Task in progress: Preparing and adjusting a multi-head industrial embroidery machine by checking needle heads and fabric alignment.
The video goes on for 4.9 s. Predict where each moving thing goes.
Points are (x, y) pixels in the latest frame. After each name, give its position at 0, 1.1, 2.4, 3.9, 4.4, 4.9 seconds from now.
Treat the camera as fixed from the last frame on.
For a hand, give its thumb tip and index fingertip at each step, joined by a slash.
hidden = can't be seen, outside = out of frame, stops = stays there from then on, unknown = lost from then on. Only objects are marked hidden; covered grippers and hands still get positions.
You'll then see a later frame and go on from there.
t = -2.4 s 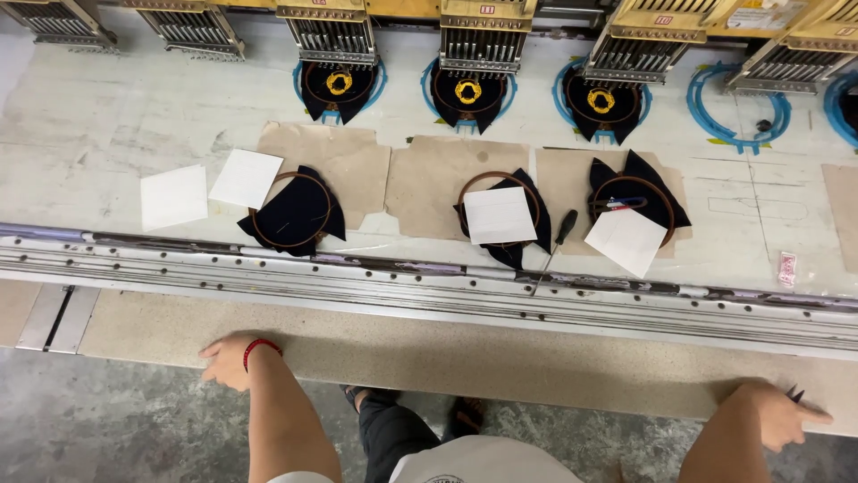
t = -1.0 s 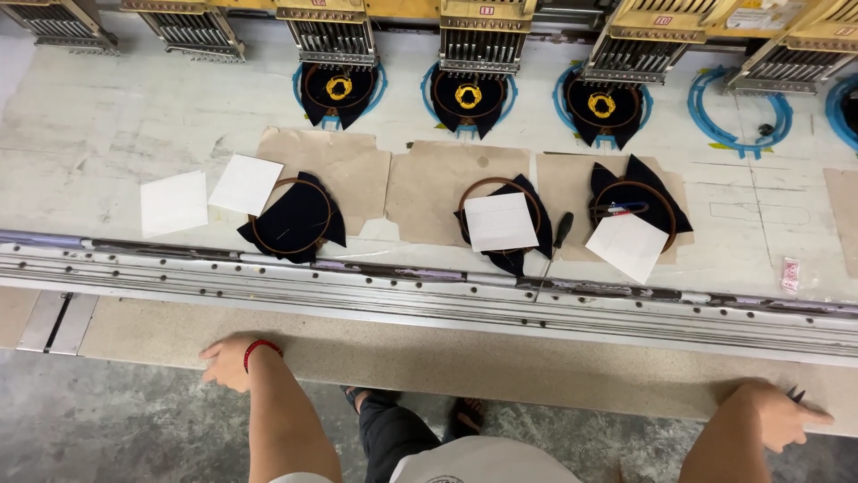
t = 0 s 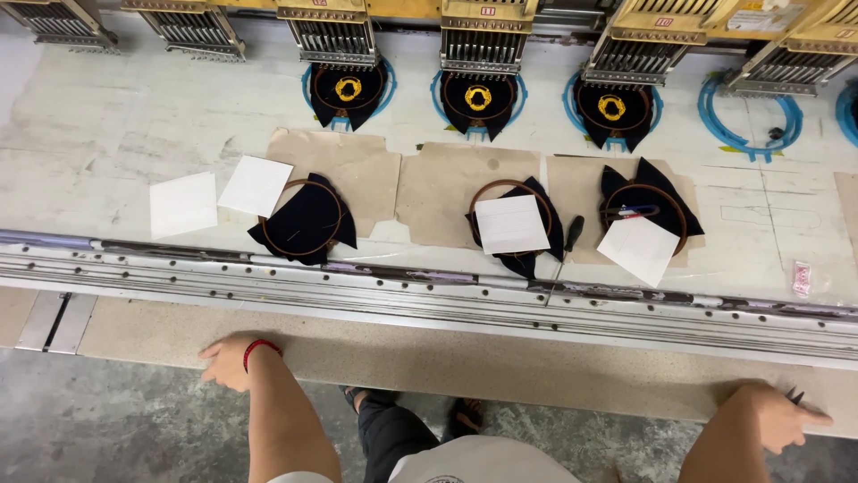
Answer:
red and black thread snips: (792, 397) (789, 398) hidden (361, 186) (363, 172) (366, 157)
yellow embroidery thread: hidden hidden hidden (331, 116) (335, 109) (336, 45)
left hand: (198, 358)/(206, 376) (195, 361)/(204, 378) (234, 339)/(245, 356) (326, 149)/(330, 149) (330, 148)/(332, 147) (328, 63)/(343, 60)
right hand: (786, 406)/(835, 425) (768, 401)/(832, 428) (704, 360)/(699, 337) (335, 174)/(337, 162) (324, 147)/(302, 123) (331, 25)/(334, 31)

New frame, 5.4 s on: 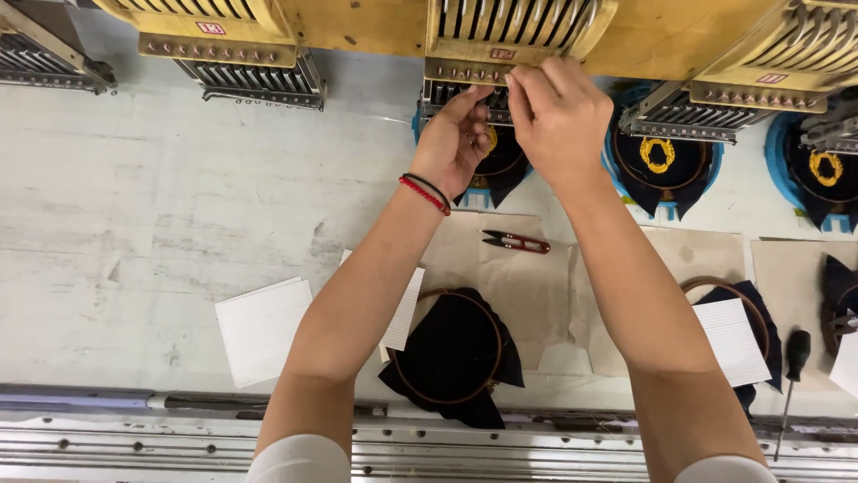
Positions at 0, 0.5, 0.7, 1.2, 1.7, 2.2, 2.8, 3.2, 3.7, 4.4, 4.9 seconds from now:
yellow embroidery thread: (500, 89) (475, 130) (471, 191) (488, 121) (484, 122) (469, 156) (473, 135) stops
left hand: (473, 89)/(491, 87) (476, 139)/(481, 150) (465, 179)/(469, 185) (473, 124)/(473, 127) (476, 121)/(469, 133) (463, 155)/(467, 153) (463, 142)/(476, 125) (462, 140)/(473, 126) (461, 138)/(471, 127) (474, 123)/(471, 132) (460, 138)/(469, 129)
right hand: (515, 69)/(516, 77) (506, 150)/(480, 133) (478, 193)/(474, 187) (495, 110)/(495, 112) (489, 112)/(493, 114) (477, 154)/(473, 153) (482, 136)/(479, 134) stops

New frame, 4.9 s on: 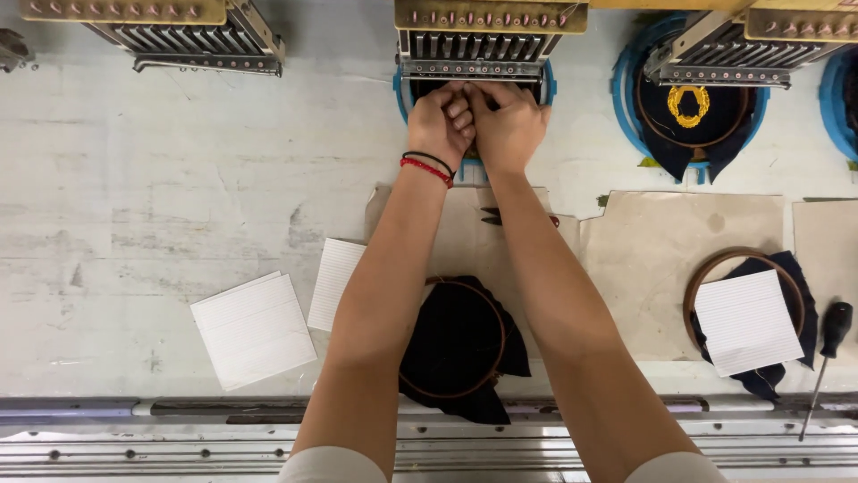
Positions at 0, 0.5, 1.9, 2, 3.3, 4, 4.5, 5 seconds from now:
left hand: (451, 97)/(460, 85) (454, 99)/(463, 88) (461, 86)/(458, 96) (462, 79)/(458, 90) unknown
right hand: (477, 90)/(471, 91) (478, 90)/(473, 90) (476, 85)/(473, 92) (474, 82)/(475, 99) outside outside outside outside

